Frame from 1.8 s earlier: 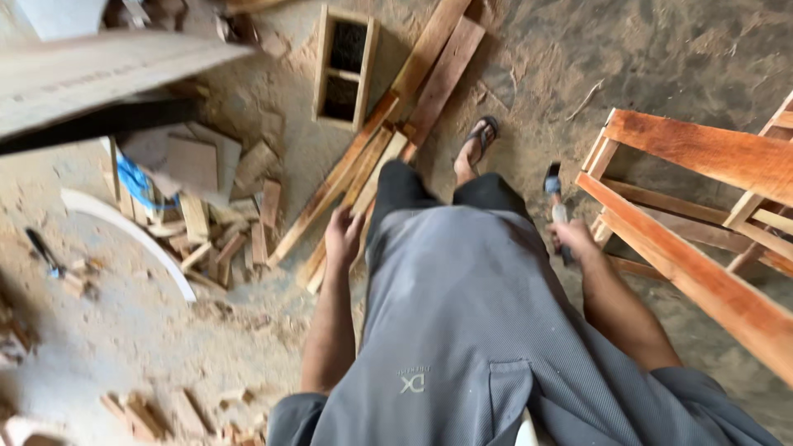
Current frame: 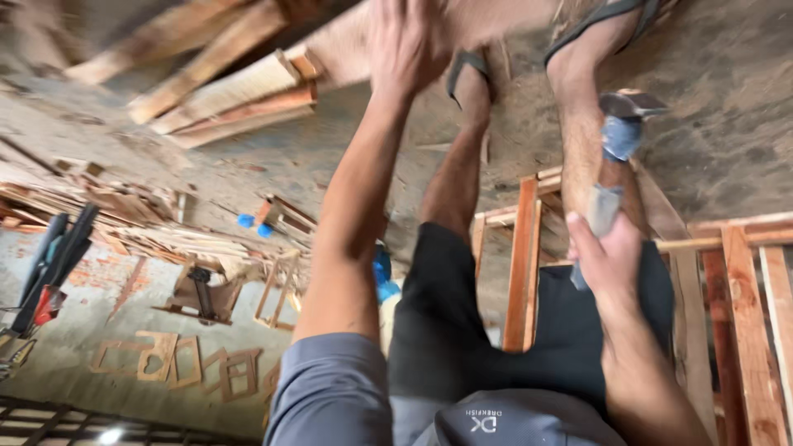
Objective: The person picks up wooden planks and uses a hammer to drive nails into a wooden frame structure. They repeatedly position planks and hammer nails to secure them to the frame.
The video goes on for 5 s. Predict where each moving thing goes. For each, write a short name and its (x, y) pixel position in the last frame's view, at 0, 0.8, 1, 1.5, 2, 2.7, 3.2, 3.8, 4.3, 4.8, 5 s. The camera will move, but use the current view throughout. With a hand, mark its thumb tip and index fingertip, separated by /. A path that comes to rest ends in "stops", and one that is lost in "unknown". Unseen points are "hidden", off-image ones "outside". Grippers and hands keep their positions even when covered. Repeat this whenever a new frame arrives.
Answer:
hammer with taped handle: (612, 180) (699, 301) (671, 314) (599, 318) (611, 336) (603, 343) (612, 340) (615, 331) (782, 390) hidden hidden
wide reddish wooden plank: (415, 31) outside outside (329, 390) outside outside outside (163, 280) outside hidden hidden
left hand: (434, 31)/outside outside outside (352, 410)/(308, 411) outside outside outside outside outside unknown
right hand: (574, 213)/(581, 217) (652, 334)/(665, 340) (623, 339)/(634, 343) (565, 345)/(582, 340) (585, 370)/(600, 366) (575, 375)/(592, 372) (581, 371)/(591, 372) (579, 338)/(577, 342) (710, 390)/(687, 374) unknown

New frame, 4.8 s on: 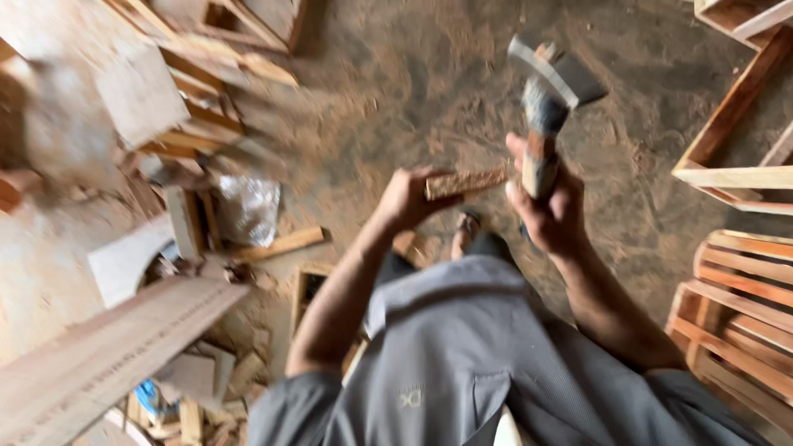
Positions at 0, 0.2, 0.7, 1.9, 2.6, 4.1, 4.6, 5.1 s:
hammer with taped handle: (543, 130) (529, 78) outside outside outside outside stops
wide reddish wooden plank: (467, 185) (480, 124) (436, 42) outside outside outside outside outside
left hand: (460, 199)/(452, 167) (476, 144)/(479, 115) (440, 70)/(452, 39) (342, 163)/(343, 160) outside unknown
right hand: (511, 184)/(523, 135) (508, 125)/(515, 88) (458, 31)/(464, 21) outside outside outside outside outside

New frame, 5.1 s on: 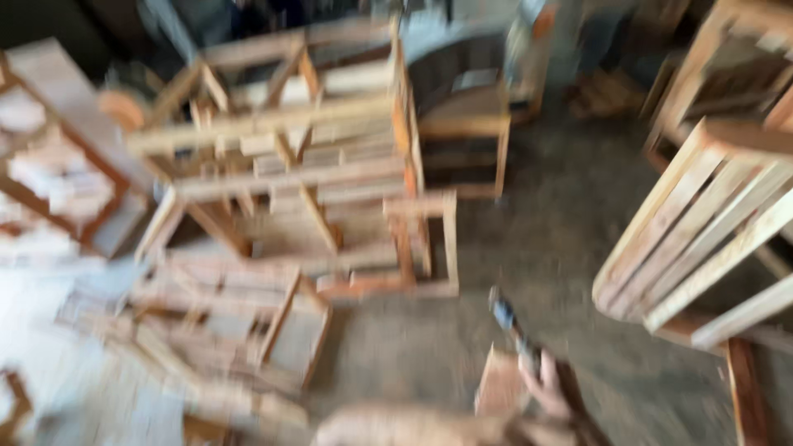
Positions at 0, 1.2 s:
wide reddish wooden plank: (501, 384) (486, 401)

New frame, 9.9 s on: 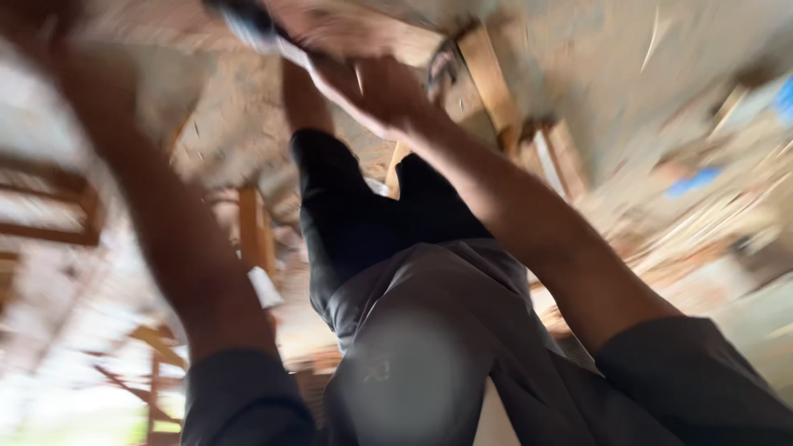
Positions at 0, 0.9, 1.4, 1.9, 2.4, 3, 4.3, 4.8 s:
hammer with taped handle: (283, 43) (554, 138) (503, 79) (456, 76) (414, 87) (334, 102) (411, 17) (403, 52)
two-compartment wooden nail box: hidden (455, 170) (455, 170) (448, 159) (404, 196) (386, 203) stops
right hand: (347, 76)/(363, 85) (551, 144)/(558, 162) (508, 90)/(525, 100) (463, 91)/(484, 93) (412, 98)/(437, 92) (324, 113)/(345, 92) (400, 16)/(427, 16) (400, 60)/(427, 53)

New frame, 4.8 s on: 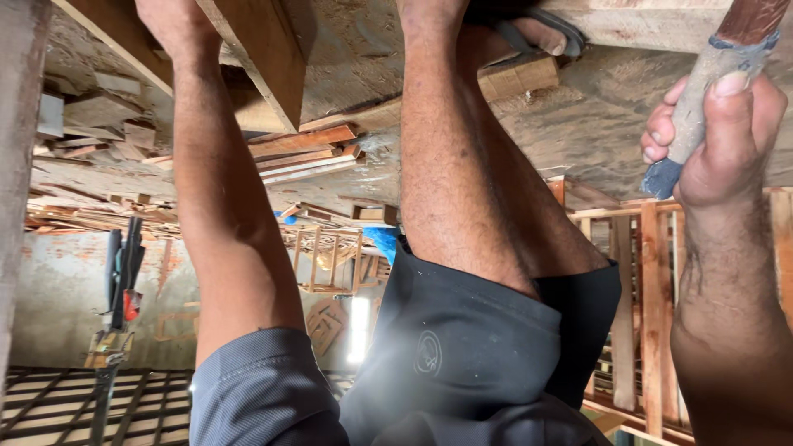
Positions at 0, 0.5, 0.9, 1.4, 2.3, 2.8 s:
hammer with taped handle: (719, 68) (732, 70) (749, 67) (711, 150) (681, 418) (684, 424)
handful of nails: hidden hidden outside (170, 22) (485, 421) outside
right hand: (733, 84)/(680, 118) (740, 74)/(688, 107) (749, 107)/(686, 120) (711, 187)/(654, 188) (658, 436)/(610, 409) (664, 437)/(617, 413)

